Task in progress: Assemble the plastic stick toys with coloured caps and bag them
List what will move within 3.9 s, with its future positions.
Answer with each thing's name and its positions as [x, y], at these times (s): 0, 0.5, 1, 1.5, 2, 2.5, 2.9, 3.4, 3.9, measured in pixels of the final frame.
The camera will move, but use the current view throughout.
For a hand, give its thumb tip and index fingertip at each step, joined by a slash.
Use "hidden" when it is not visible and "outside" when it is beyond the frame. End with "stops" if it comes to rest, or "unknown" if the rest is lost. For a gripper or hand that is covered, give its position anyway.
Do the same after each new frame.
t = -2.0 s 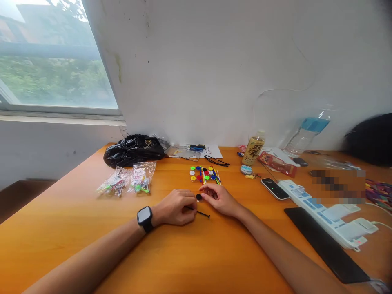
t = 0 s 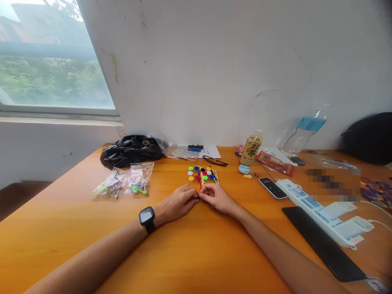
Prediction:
black plastic stick: hidden hidden [197, 197] [195, 197] [195, 197] [197, 195] [196, 196] [170, 178] [170, 178]
black round cap: [198, 197] [196, 197] [194, 198] [194, 196] [194, 196] [195, 196] [194, 196] [170, 178] [170, 178]
left hand: [198, 200]/[196, 202] [196, 200]/[195, 203] [196, 207]/[197, 200] [185, 184]/[189, 179] [190, 189]/[193, 188] [194, 203]/[196, 202] [195, 199]/[198, 197] [187, 186]/[191, 183] [190, 192]/[194, 181]
right hand: [197, 195]/[201, 198] [196, 196]/[199, 199] [200, 188]/[203, 192] [208, 178]/[210, 189] [204, 185]/[203, 189] [205, 184]/[204, 185] [205, 182]/[205, 186] [212, 175]/[212, 189] [210, 180]/[209, 185]

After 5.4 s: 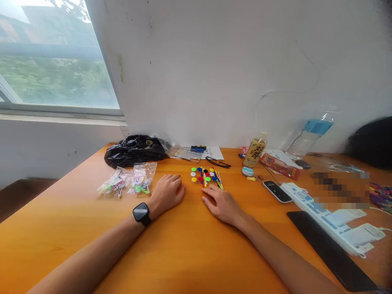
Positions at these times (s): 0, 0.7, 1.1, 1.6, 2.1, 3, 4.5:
red plastic stick: [204, 182] [204, 182] [204, 188] [207, 193] [205, 191] hidden [204, 188]
red round cap: [200, 179] [200, 179] [200, 179] [200, 179] [200, 179] [200, 179] [192, 197]
left hand: [183, 185]/[179, 191] [196, 208]/[205, 192] [199, 213]/[208, 191] [200, 214]/[208, 193] [199, 213]/[207, 191] [195, 202]/[201, 191] [198, 206]/[197, 189]
right hand: [205, 198]/[201, 194] [204, 200]/[201, 200] [208, 188]/[203, 186] [208, 188]/[204, 189] [210, 185]/[206, 187] [214, 184]/[208, 184] [214, 189]/[210, 190]

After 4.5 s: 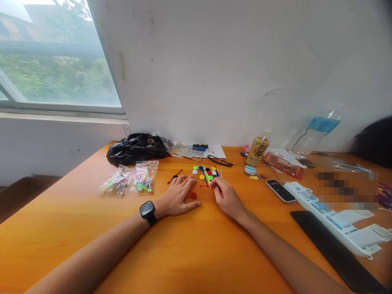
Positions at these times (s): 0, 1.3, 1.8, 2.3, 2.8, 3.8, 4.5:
red plastic stick: [206, 186] [199, 191] [200, 194] [200, 197] stops
left hand: [200, 205]/[198, 187] [197, 199]/[198, 193] [200, 201]/[202, 199] [199, 201]/[200, 201] [203, 202]/[199, 202] [186, 178]/[186, 175] [181, 173]/[182, 174]
right hand: [216, 188]/[212, 189] [200, 192]/[202, 192] [199, 193]/[202, 192] [200, 194]/[203, 195] [202, 195]/[203, 197] [218, 175]/[218, 184] [215, 179]/[216, 188]

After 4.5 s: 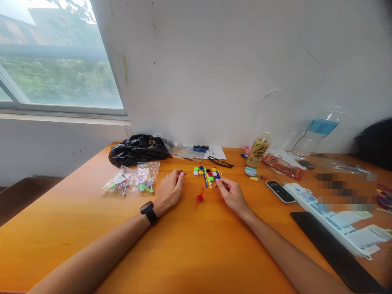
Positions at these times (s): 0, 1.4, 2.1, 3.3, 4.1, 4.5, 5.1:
red plastic stick: [200, 198] hidden [198, 198] [178, 187] stops
red round cap: [200, 198] hidden [194, 197] [181, 185] stops
left hand: [182, 174]/[183, 175] [204, 219]/[212, 198] [200, 201]/[201, 199] [204, 209]/[210, 199] [197, 199]/[200, 197] [190, 189]/[187, 182] [203, 209]/[211, 206]
right hand: [216, 180]/[216, 189] [213, 184]/[213, 193] [210, 192]/[204, 191] [210, 195]/[207, 192] [213, 188]/[208, 184] stops

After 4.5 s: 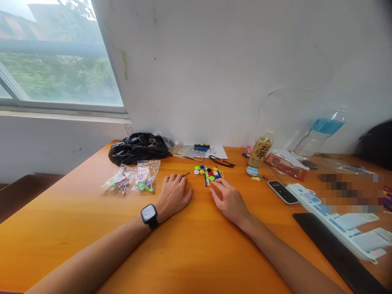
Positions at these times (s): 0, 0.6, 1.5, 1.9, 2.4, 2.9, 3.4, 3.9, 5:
yellow plastic stick: [208, 179] [208, 179] [211, 193] [218, 188] [205, 190] [205, 192] [201, 196] [199, 194] [203, 194]
left hand: [191, 188]/[188, 182] [203, 209]/[212, 206] [200, 204]/[205, 182] [200, 203]/[207, 187] [200, 194]/[202, 182] [200, 193]/[199, 196] [201, 198]/[201, 197] [201, 196]/[202, 196] [203, 200]/[200, 201]
right hand: [212, 189]/[209, 185] [215, 187]/[210, 185] [223, 192]/[225, 199] [232, 185]/[234, 193] [218, 191]/[218, 195] [207, 193]/[208, 192] [206, 195]/[207, 197] stops

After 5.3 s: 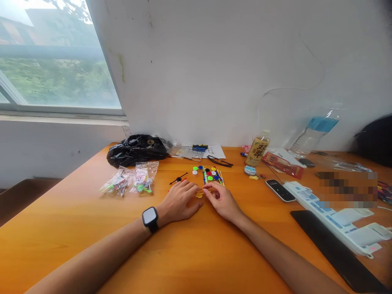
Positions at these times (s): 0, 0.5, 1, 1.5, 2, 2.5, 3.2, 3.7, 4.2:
yellow plastic stick: [200, 194] [200, 198] [200, 198] [200, 198] [201, 195] [201, 194] [204, 203] [197, 194] [191, 186]
yellow round cap: [200, 195] [199, 199] [199, 199] [199, 199] [200, 198] [199, 198] hidden hidden [188, 187]
blue plastic stick: [205, 179] [205, 179] [205, 179] [205, 179] [205, 179] [205, 179] [205, 179] [203, 190] [203, 198]
left hand: [202, 203]/[202, 194] [193, 187]/[196, 177] [193, 188]/[197, 184] [195, 190]/[199, 187] [201, 200]/[203, 189] [202, 201]/[204, 193] [204, 209]/[206, 203] [191, 198]/[199, 196] [191, 187]/[191, 179]
right hand: [204, 190]/[203, 190] [219, 176]/[220, 189] [213, 181]/[213, 191] [212, 182]/[212, 192] [211, 184]/[211, 193] [211, 184]/[212, 194] [207, 190]/[206, 196] [206, 192]/[206, 198] [205, 196]/[198, 196]

